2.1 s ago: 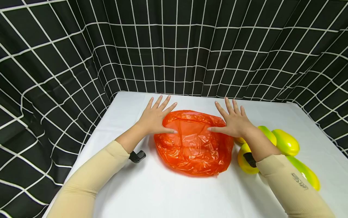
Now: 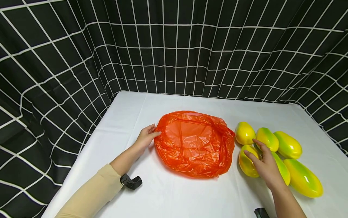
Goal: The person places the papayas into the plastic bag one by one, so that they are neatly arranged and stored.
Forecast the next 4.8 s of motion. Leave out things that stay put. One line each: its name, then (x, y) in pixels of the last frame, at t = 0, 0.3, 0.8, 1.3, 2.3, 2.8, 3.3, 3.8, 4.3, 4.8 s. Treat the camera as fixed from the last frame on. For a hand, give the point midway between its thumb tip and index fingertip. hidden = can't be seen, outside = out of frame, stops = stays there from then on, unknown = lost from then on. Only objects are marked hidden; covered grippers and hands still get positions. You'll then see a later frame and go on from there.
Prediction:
yellow papaya: (249, 162) (248, 162) (248, 161) (249, 160) (229, 119) (199, 108) (181, 111) (171, 119) (168, 123) (167, 126)
right hand: (254, 145) (252, 146) (250, 149) (253, 148) (232, 106) (202, 97) (182, 100) (172, 110) (169, 115) (166, 119)

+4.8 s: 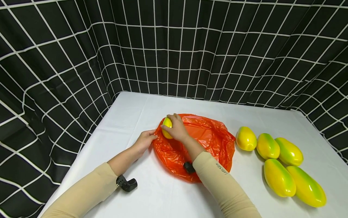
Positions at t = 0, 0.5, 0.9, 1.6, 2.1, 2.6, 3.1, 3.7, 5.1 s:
right hand: (168, 121) (167, 121) (167, 121) (173, 117) (194, 107) (231, 104) (252, 111) (252, 124) (252, 130)

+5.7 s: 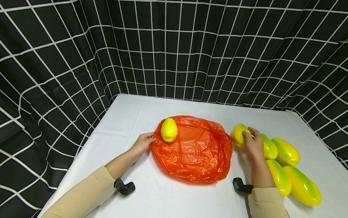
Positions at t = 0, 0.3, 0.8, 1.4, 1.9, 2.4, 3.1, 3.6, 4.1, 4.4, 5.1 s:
yellow papaya: (241, 136) (243, 131) (233, 124) (206, 118) (190, 122) (185, 125) (183, 128) (183, 128) (183, 128) (182, 128) (186, 128)
right hand: (251, 129) (254, 124) (244, 117) (214, 111) (197, 115) (192, 119) (189, 121) (188, 122) (187, 122) (187, 122) (191, 121)

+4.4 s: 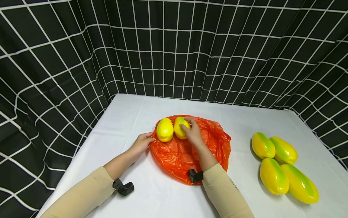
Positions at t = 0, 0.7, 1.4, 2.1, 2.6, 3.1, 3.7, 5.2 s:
right hand: (186, 121) (189, 120) (189, 124) (215, 121) (250, 128) (276, 141) (284, 155) (274, 160)

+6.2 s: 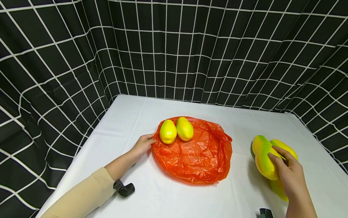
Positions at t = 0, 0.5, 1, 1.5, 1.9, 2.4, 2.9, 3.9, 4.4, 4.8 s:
yellow-green papaya: (269, 162) (258, 149) (243, 133) (222, 123) (212, 120) (205, 124) (202, 127) stops
right hand: (275, 148) (263, 136) (248, 121) (229, 111) (219, 110) (212, 114) (207, 117) (204, 120) (205, 120) (213, 116)

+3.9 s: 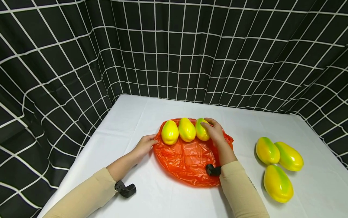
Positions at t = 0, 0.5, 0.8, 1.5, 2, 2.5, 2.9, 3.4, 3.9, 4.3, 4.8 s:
yellow-green papaya: (268, 151) (268, 151) (268, 151) (268, 151) (268, 151) (268, 151) (268, 151) (268, 151) (265, 152) (262, 152) (260, 151)
right hand: (207, 120) (208, 120) (216, 117) (238, 114) (257, 119) (267, 126) (271, 129) (276, 133) (270, 139) (265, 139) (266, 139)

